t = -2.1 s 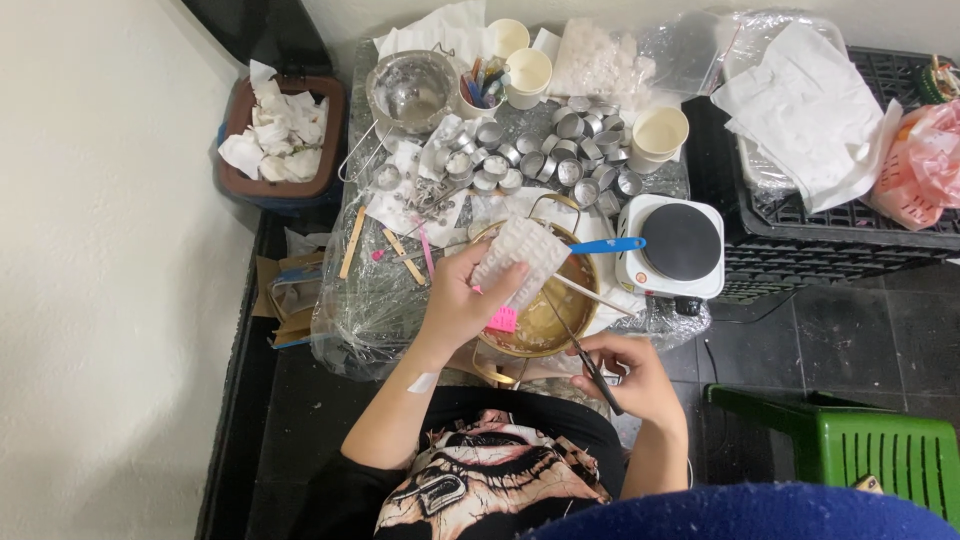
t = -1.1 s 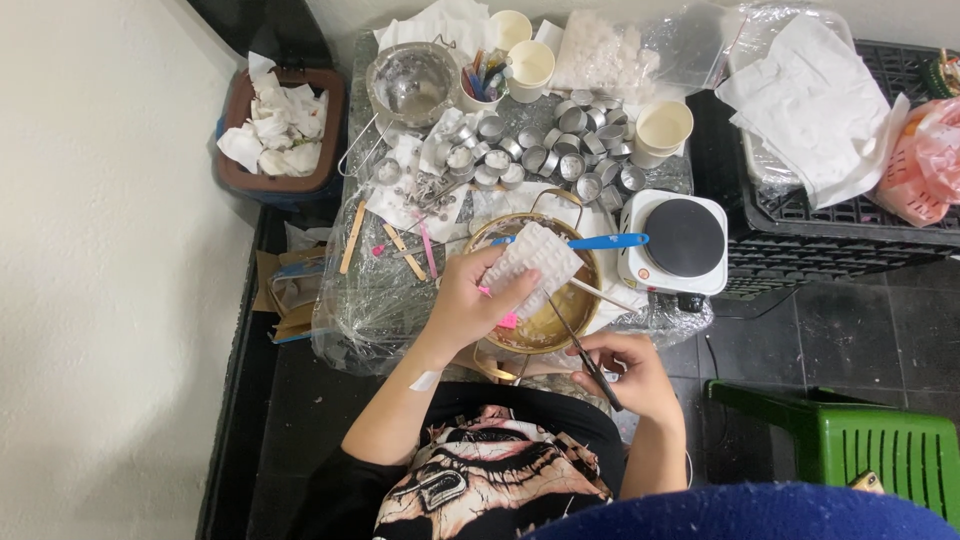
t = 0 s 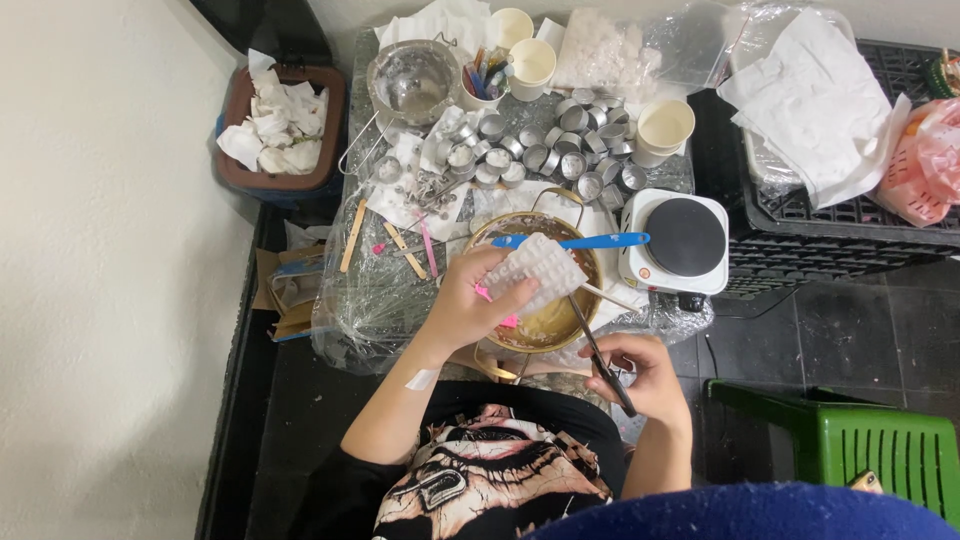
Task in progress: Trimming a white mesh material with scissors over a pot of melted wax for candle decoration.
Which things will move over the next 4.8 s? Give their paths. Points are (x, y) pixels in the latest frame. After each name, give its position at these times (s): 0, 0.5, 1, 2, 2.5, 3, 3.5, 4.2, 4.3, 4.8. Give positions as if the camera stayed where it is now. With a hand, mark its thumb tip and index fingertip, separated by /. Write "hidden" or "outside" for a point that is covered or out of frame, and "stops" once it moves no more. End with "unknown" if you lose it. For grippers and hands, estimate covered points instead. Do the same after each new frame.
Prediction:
white mesh sheet: (535, 273) (536, 274) (538, 274) (532, 261) (525, 252) (537, 268) (533, 276) (523, 261) (526, 261) (543, 284)
black-handled scissors: (593, 345) (592, 346) (590, 343) (595, 336) (562, 339) (564, 330) (564, 322) (583, 300) (586, 291) (635, 264)
left hand: (533, 286)/(532, 271) (531, 287)/(528, 270) (531, 288)/(537, 277) (530, 278)/(537, 260) (527, 262)/(528, 240) (543, 287)/(545, 260) (540, 292)/(542, 271) (530, 283)/(520, 242) (525, 279)/(514, 241) (536, 292)/(537, 267)
right hand: (585, 384)/(586, 355) (582, 379)/(583, 350) (582, 378)/(585, 355) (583, 374)/(586, 346) (547, 375)/(551, 344) (544, 365)/(549, 333) (545, 361)/(551, 337) (573, 330)/(557, 313) (564, 319)/(558, 303) (581, 281)/(599, 260)

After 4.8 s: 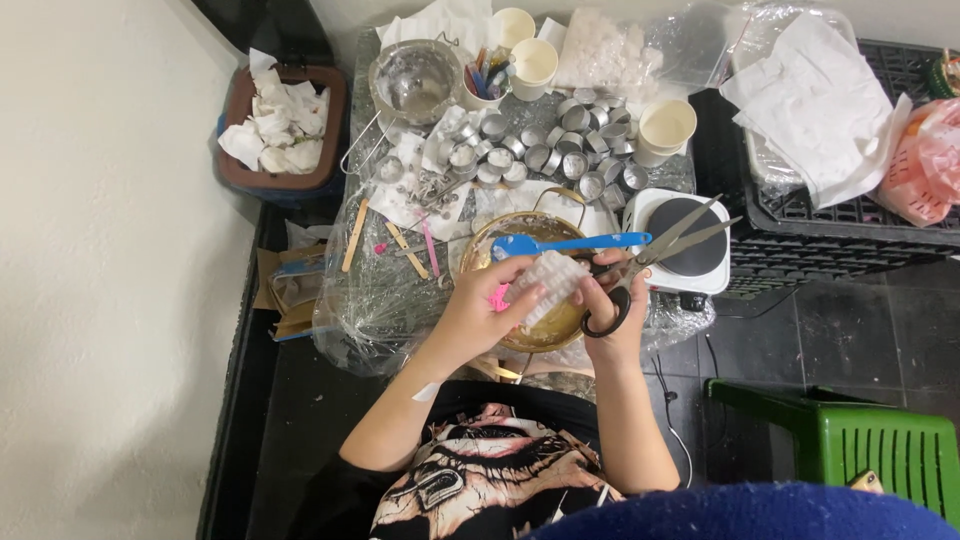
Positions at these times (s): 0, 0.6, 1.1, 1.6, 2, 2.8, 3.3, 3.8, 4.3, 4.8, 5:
white mesh sheet: (546, 285) (546, 267) (550, 262) (556, 263) (521, 240) (527, 240) (522, 242) (525, 242) (522, 242) (531, 253) (531, 255)
black-handled scissors: (638, 266) (643, 270) (643, 267) (653, 278) (574, 298) (549, 316) stops
left hand: (539, 293)/(540, 268) (526, 278)/(526, 247) (515, 273)/(524, 251) (512, 267)/(526, 249) (514, 264)/(505, 225) (514, 264)/(507, 229) (515, 266)/(504, 232) (516, 266)/(504, 232) (516, 266)/(509, 236) (526, 278)/(521, 245) (527, 280)/(523, 248)
right hand: (584, 283)/(601, 261) (586, 290)/(604, 271) (588, 280)/(608, 264) (596, 289)/(617, 272) (560, 343)/(553, 313) (531, 358)/(537, 335) (531, 352)/(539, 333) (533, 363)/(538, 335) stops

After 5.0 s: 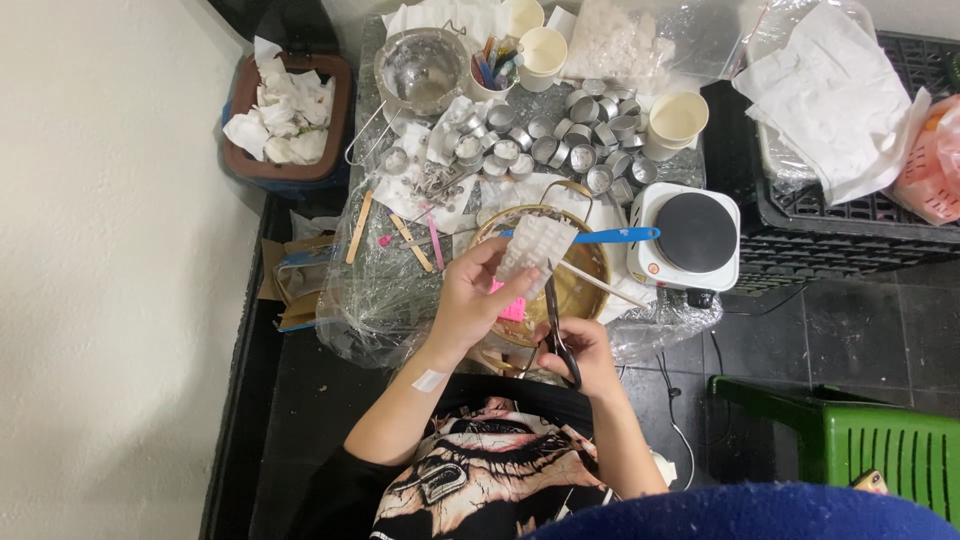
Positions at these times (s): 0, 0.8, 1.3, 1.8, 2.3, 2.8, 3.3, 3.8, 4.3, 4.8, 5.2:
white mesh sheet: (535, 252) (540, 264) (538, 277) (542, 287) (543, 290) (570, 248) (573, 254) (577, 270) (574, 267) (573, 273) (565, 263)
black-handled scissors: (554, 320) (568, 336) (575, 343) (576, 348) (574, 350) (584, 324) (584, 326) (587, 331) (586, 325) stops
left hand: (530, 277)/(527, 245) (524, 273)/(530, 253) (524, 282)/(532, 262) (529, 293)/(544, 278) (530, 299)/(543, 289) (551, 275)/(545, 244) (544, 266)/(548, 249) (545, 273)/(556, 254) (556, 280)/(562, 242) (548, 272)/(553, 255) (554, 277)/(555, 257)
right hand: (538, 361)/(539, 339) (559, 376)/(561, 356) (572, 381)/(574, 364) (586, 398)/(575, 371) (578, 395)/(572, 374) (565, 353)/(575, 335) (572, 365)/(577, 346) (584, 375)/(583, 354) (577, 364)/(580, 347) (574, 367)/(575, 343) (566, 361)/(574, 347)

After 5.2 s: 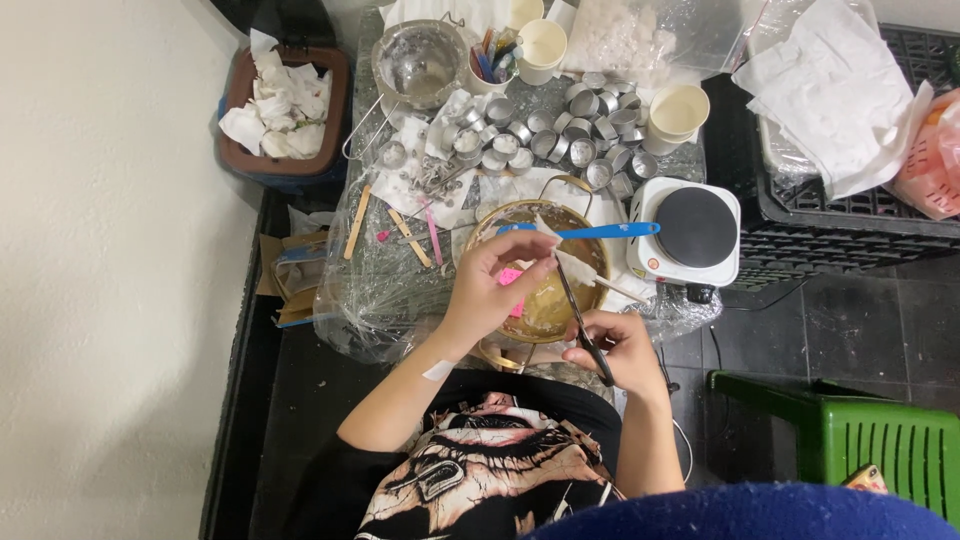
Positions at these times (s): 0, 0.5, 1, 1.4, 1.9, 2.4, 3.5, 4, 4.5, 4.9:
white mesh sheet: (564, 256) (540, 246) (527, 254) (532, 265) (542, 286) (541, 279) (540, 276) (541, 277) stops
black-handled scissors: (579, 321) (583, 324) (582, 327) (589, 331) (641, 295) (621, 303) (621, 318) (627, 308) (637, 297) (651, 308)
left hand: (553, 270)/(554, 251) (543, 273)/(547, 257) (538, 278)/(545, 263) (537, 283)/(545, 270) (542, 292)/(551, 261) (550, 300)/(558, 266) (554, 300)/(558, 285) (550, 303)/(555, 291) (561, 315)/(551, 271) (551, 296)/(548, 283)
right hand: (565, 355)/(573, 341) (586, 371)/(581, 350) (583, 373)/(582, 353) (589, 377)/(586, 351) (589, 307)/(614, 286) (561, 302)/(591, 284) (565, 303)/(603, 290) (565, 308)/(603, 286) (570, 306)/(606, 283) (632, 361)/(609, 310)

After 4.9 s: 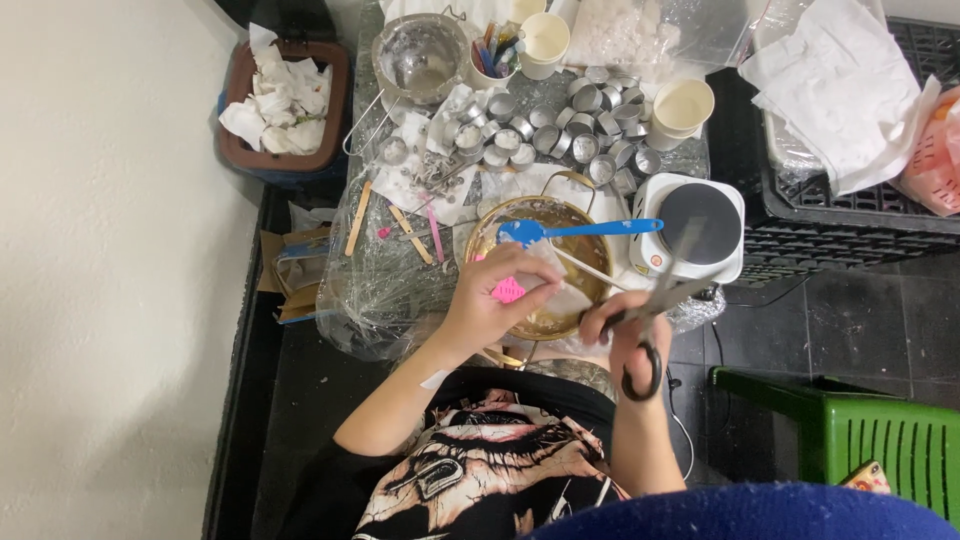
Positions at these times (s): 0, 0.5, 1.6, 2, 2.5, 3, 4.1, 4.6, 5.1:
white mesh sheet: (550, 278) (531, 245) (533, 249) (530, 248) (528, 246) (537, 253) (545, 262) (535, 258) (535, 299)
black-handled scissors: (655, 306) (568, 334) (569, 330) (567, 327) (565, 325) (623, 287) (599, 283) (581, 315) (574, 321)
right hand: (637, 359)/(613, 308) (569, 385)/(545, 353) (568, 381)/(549, 353) (564, 380)/(556, 356) (556, 373)/(553, 349) (583, 312)/(587, 294) (564, 304)/(565, 293) (588, 361)/(569, 344) (587, 381)/(572, 361)

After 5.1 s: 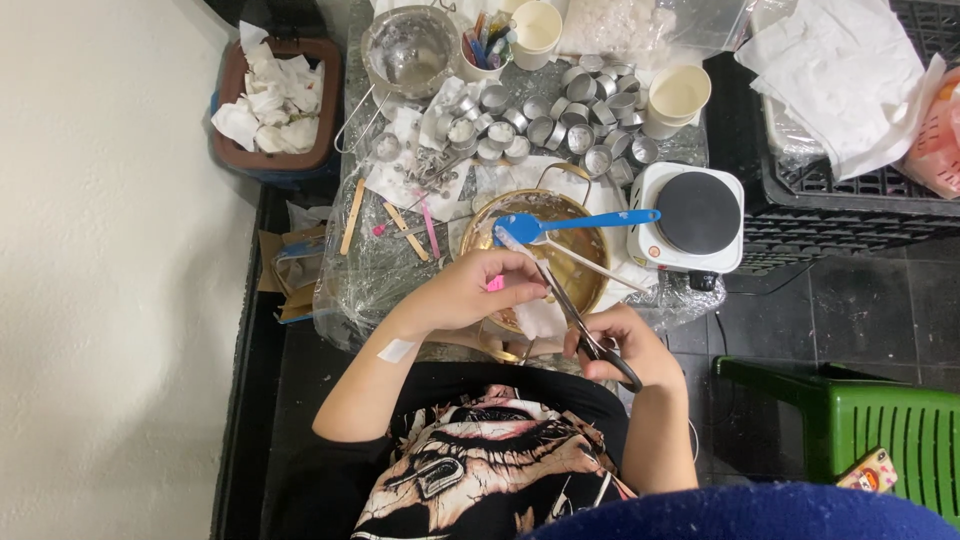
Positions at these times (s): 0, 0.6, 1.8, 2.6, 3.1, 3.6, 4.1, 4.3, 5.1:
white mesh sheet: (533, 295) (530, 288) (527, 279) (532, 271) (537, 272) (533, 269) (525, 270) (526, 272) (514, 250)
left hand: (537, 297)/(545, 290) (536, 283)/(542, 278) (523, 271)/(530, 269) (525, 269)/(528, 265) (520, 264)/(529, 259) (525, 273)/(529, 263) (520, 263)/(522, 258) (520, 263)/(524, 262) (520, 267)/(516, 261)
right hand: (587, 377)/(572, 356) (576, 369)/(572, 353) (575, 373)/(573, 351) (566, 365)/(571, 348) (544, 361)/(551, 335) (563, 369)/(557, 353) (554, 359)/(560, 347) (556, 362)/(562, 351) (543, 355)/(554, 333)

